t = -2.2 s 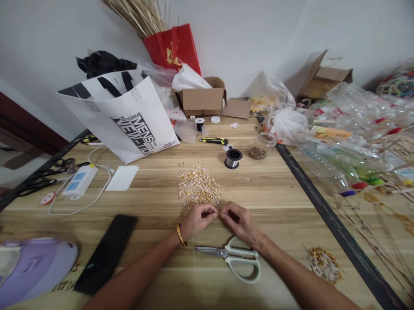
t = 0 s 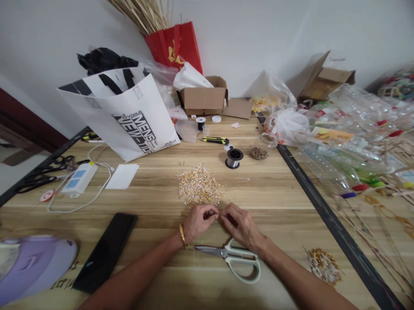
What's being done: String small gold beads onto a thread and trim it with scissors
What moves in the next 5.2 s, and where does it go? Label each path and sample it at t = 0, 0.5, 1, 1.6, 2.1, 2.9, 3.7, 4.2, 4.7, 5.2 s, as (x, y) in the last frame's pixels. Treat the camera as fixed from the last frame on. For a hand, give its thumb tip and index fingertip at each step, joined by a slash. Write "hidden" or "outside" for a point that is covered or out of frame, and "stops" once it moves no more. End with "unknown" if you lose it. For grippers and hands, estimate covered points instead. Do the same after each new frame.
thread strung with gold beads: (219, 215) (218, 216) (218, 217) (217, 219) (216, 222) (218, 224) (218, 224) (217, 223) (218, 219) (217, 216)
left hand: (217, 216)/(219, 218) (218, 217)/(219, 219) (218, 217)/(220, 219) (220, 215)/(220, 222) (220, 212)/(218, 218) (221, 216)/(221, 220) (221, 216)/(220, 221) (220, 213)/(220, 219) (218, 217)/(219, 220) (218, 225)/(219, 229)

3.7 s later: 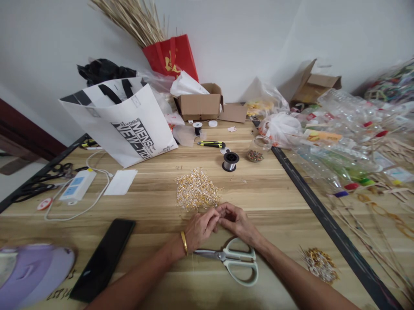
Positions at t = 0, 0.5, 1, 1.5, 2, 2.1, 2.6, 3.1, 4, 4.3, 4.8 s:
thread strung with gold beads: (215, 226) (215, 225) (215, 222) (214, 219) (207, 226) stops
left hand: (218, 218)/(218, 223) (217, 216)/(218, 222) (216, 220)/(217, 223) (216, 228)/(217, 232) (200, 204)/(206, 201) (200, 205)/(206, 201) (195, 199)/(202, 196) (197, 209)/(193, 206) (199, 196)/(199, 199) (202, 196)/(200, 198) (198, 195)/(200, 198)

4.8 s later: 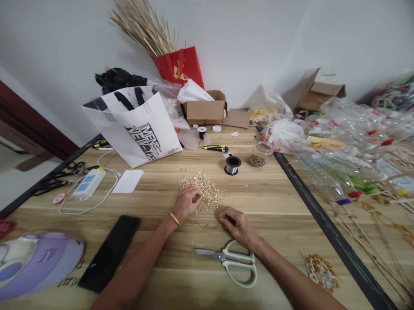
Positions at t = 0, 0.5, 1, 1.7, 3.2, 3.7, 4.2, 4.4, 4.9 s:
left hand: (201, 197)/(202, 199) (201, 195)/(202, 196) (206, 200)/(209, 200) (198, 193)/(202, 193) (199, 191)/(201, 191) (217, 203)/(221, 196) (213, 195)/(215, 197) (209, 193)/(211, 195) (203, 194)/(207, 192)

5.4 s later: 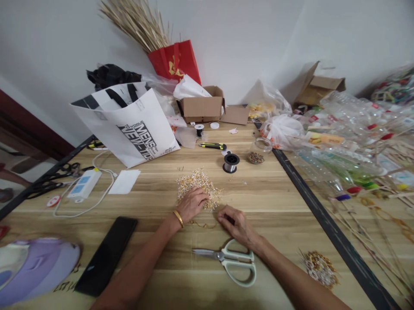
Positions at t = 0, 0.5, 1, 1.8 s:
left hand: (206, 200)/(210, 202) (202, 197)/(206, 197) (198, 194)/(199, 193) (198, 200)/(201, 204)

